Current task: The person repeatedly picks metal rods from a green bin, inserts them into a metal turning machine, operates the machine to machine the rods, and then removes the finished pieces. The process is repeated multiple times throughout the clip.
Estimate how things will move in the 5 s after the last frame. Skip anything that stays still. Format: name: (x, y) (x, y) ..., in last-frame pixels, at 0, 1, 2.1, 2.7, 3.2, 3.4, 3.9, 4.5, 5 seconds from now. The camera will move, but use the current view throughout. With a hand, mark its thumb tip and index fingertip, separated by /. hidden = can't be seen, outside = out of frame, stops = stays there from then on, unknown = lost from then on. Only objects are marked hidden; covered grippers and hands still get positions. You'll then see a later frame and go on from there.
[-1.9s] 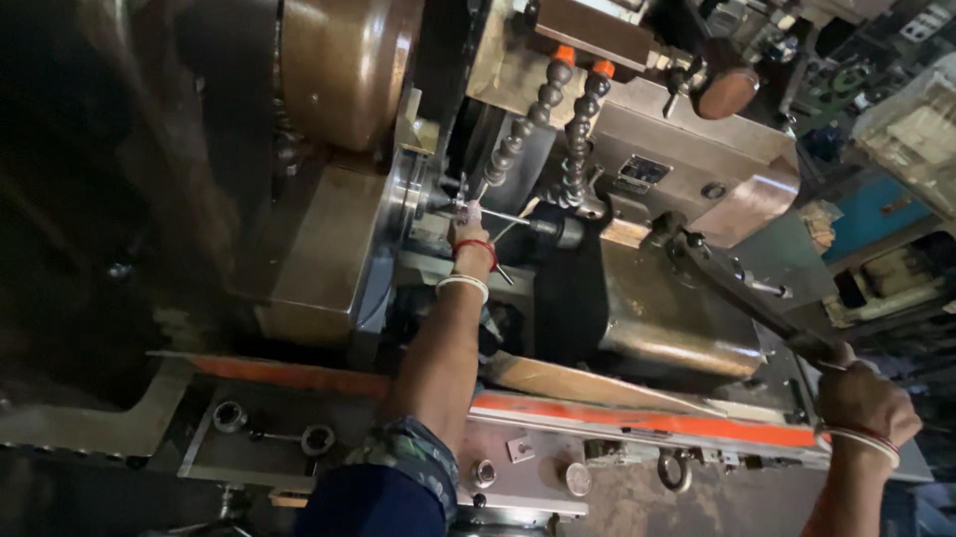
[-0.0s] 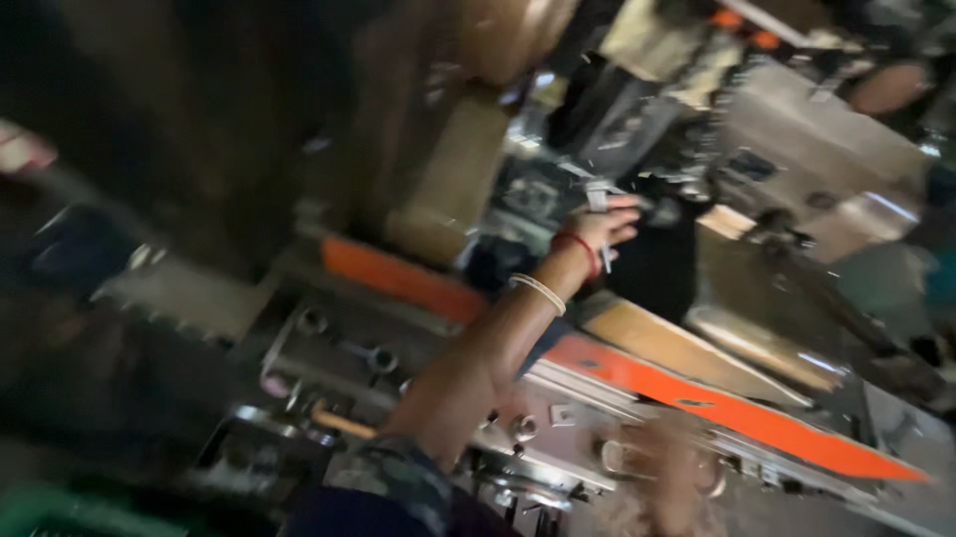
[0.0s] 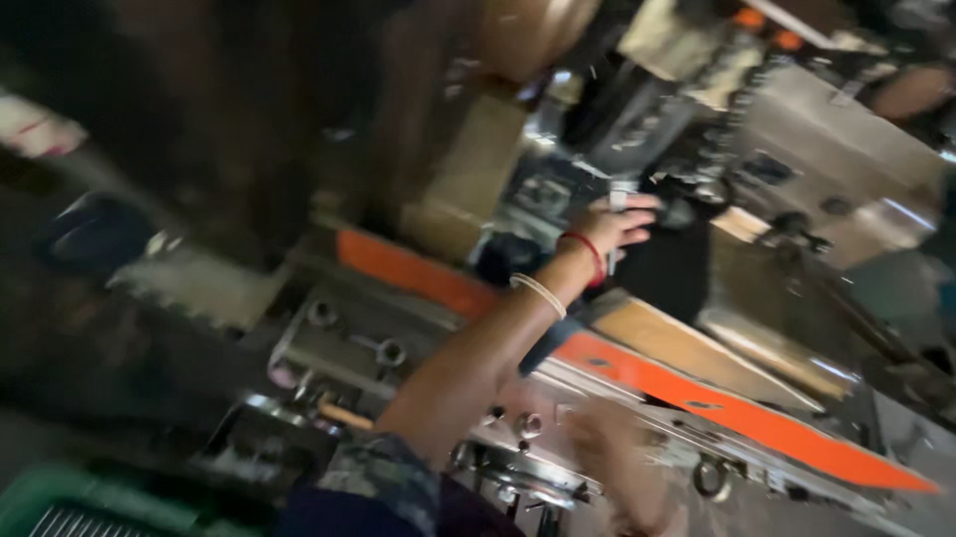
steel rod: (615, 231) (134, 424) outside outside hidden hidden hidden hidden hidden
left hand: (651, 201)/(659, 191) (104, 397)/(124, 422) outside outside outside outside outside outside outside
right hand: (559, 415)/(566, 381) (168, 411)/(172, 438) outside outside outside outside outside outside outside

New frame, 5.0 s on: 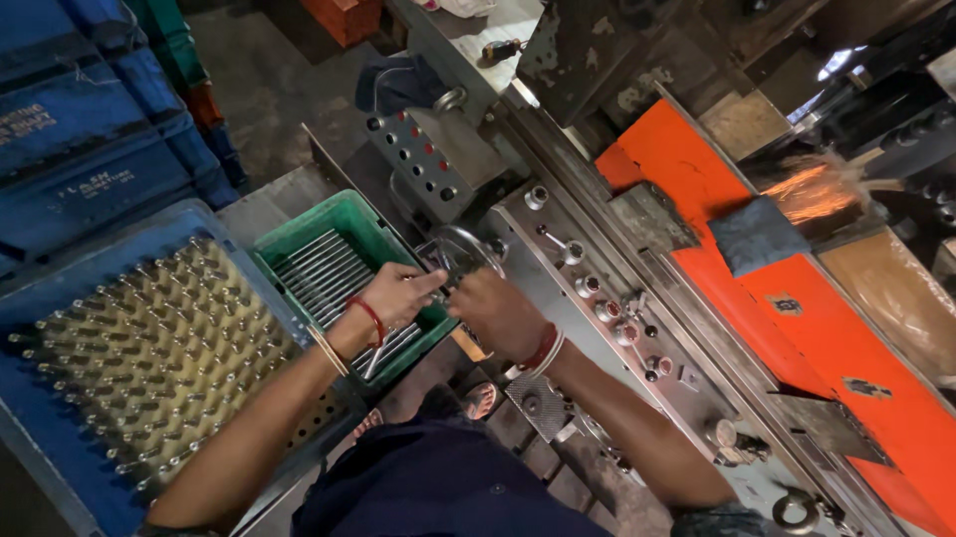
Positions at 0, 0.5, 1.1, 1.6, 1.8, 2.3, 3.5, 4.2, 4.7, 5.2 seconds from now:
steel rod: (445, 289) (469, 259) (362, 308) (642, 205) (796, 148) (795, 220) hidden hidden (829, 223) (813, 222)
left hand: (442, 269)/(426, 296) (448, 224)/(446, 242) (366, 249)/(371, 248) (752, 86)/(750, 93) (878, 84)/(879, 94) (890, 185)/(879, 188) (843, 227)/(841, 226) (877, 197)/(870, 201) (885, 133)/(877, 151) (869, 148)/(860, 161)
right hand: (454, 314)/(458, 303) (478, 283)/(484, 314) (582, 483)/(581, 496) (923, 496)/(934, 503) outside outside outside outside outside outside

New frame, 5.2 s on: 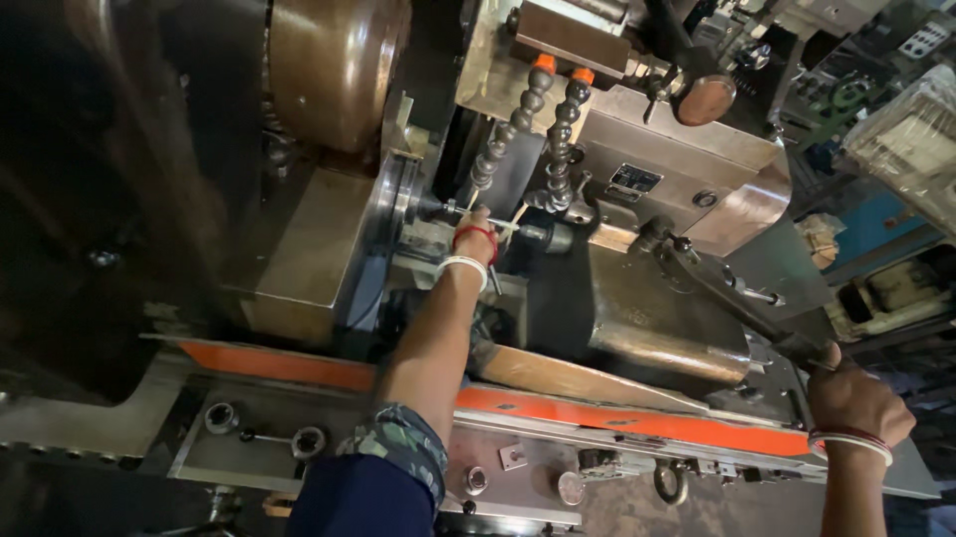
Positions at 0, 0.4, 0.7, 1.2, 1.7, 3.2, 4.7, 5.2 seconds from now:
steel rod: (500, 222) (496, 220) (495, 219) (493, 219) (477, 244) (501, 280) outside outside
steel rod: (494, 277) (500, 278) (493, 277) (492, 273) (497, 266) (477, 218) (477, 218) hidden
long dark machine lever: (747, 309) (747, 312) (747, 310) (745, 309) (751, 301) (719, 312) hidden hidden
left hand: (488, 185)/(490, 202) (486, 186)/(491, 213) (481, 187)/(495, 198) (461, 175)/(467, 208) (486, 241)/(486, 223) (493, 222)/(501, 216) outside outside
right hand: (833, 350)/(841, 384) (834, 348)/(842, 384) (835, 347)/(843, 381) (837, 345)/(846, 379) (837, 335)/(848, 381) (621, 495)/(593, 453) outside outside

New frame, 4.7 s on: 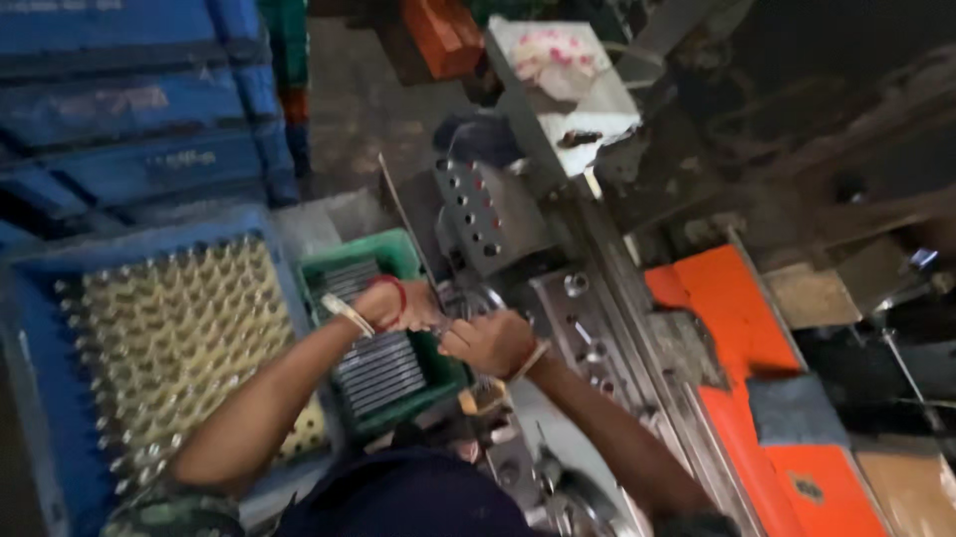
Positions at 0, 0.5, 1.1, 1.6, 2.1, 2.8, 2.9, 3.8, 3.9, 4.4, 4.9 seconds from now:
steel rod: (441, 328) (397, 336) (364, 337) (354, 339) hidden hidden hidden hidden hidden hidden hidden
steel rod: hidden hidden hidden hidden (305, 365) (400, 370) (395, 353) (417, 385) (407, 374) (440, 409) (418, 405)
left hand: (468, 292)/(452, 308) (386, 330)/(364, 333) (255, 353)/(248, 351) (252, 434)/(255, 436) (249, 336)/(262, 366) (405, 327)/(406, 329) (420, 344)/(411, 340) (448, 385)/(434, 397) (442, 380)/(431, 393) (443, 390)/(420, 409) (457, 412)/(436, 419)
right hand: (453, 338)/(464, 332) (389, 353)/(410, 354) (371, 341)/(370, 333) (344, 350)/(346, 348) (336, 384)/(346, 381) (420, 438)/(435, 419) (437, 428)/(443, 420) (389, 483)/(383, 465) (400, 490)/(398, 469) (432, 465)/(435, 450) (418, 475)/(459, 494)

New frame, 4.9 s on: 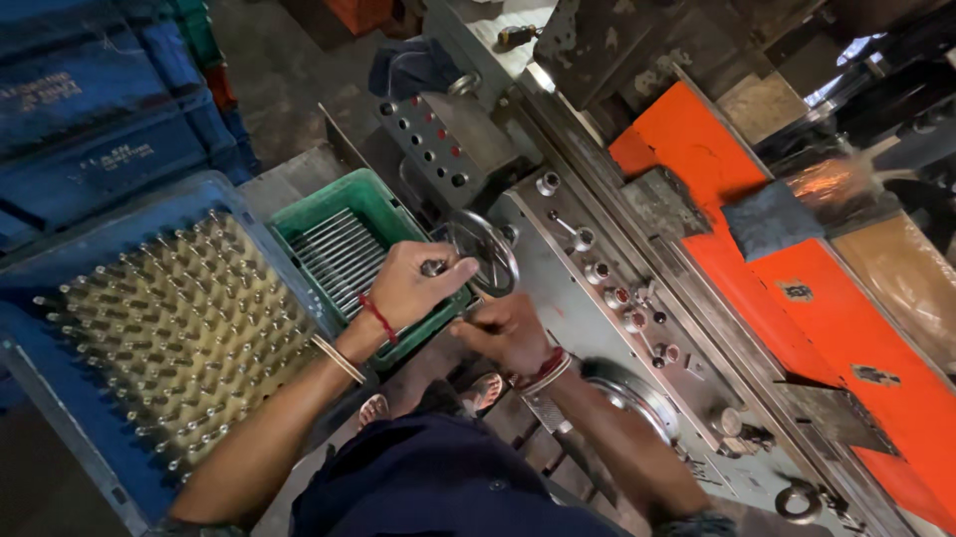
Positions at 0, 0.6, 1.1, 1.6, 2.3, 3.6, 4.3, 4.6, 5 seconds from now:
steel rod: (435, 268) (356, 303) (674, 144) (879, 142) (835, 206) (823, 209) (830, 205) stops
left hand: (471, 262)/(454, 279) (363, 240)/(366, 243) (744, 90)/(744, 97) (934, 130)/(927, 143) (882, 206)/(873, 212) (894, 132)/(887, 142) (892, 130)/(885, 145) (892, 127)/(886, 140) (878, 107)/(879, 133)
right hand: (453, 327)/(494, 334) (571, 450)/(577, 462) (847, 458)/(860, 453) outside outside outside outside outside outside

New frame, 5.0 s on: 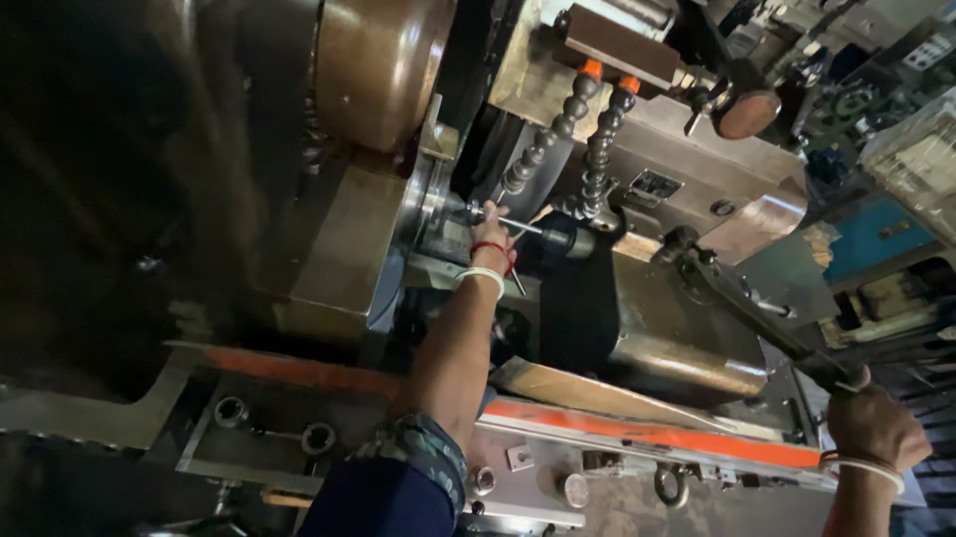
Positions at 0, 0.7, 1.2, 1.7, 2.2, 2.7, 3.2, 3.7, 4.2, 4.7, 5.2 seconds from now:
steel rod: (518, 225) (497, 257) (500, 245) (507, 244) (521, 274) (154, 425) outside outside outside outside hidden
steel rod: (517, 279) (517, 275) (500, 233) (508, 229) (509, 230) (509, 230) (509, 230) (509, 230) hidden hidden hidden
long dark machine lever: (769, 325) (764, 325) (769, 319) (760, 329) (747, 349) hidden hidden hidden hidden hidden hidden
left hand: (487, 181)/(508, 197) (509, 213)/(497, 225) (468, 190)/(474, 195) (468, 193)/(475, 192) (516, 227)/(520, 215) (167, 439)/(147, 403) outside outside outside outside outside
right hand: (862, 364)/(862, 403) (865, 361)/(864, 405) (868, 347)/(871, 392) (840, 396)/(852, 428) (718, 497)/(741, 467) (217, 525)/(211, 466) outside outside outside outside outside

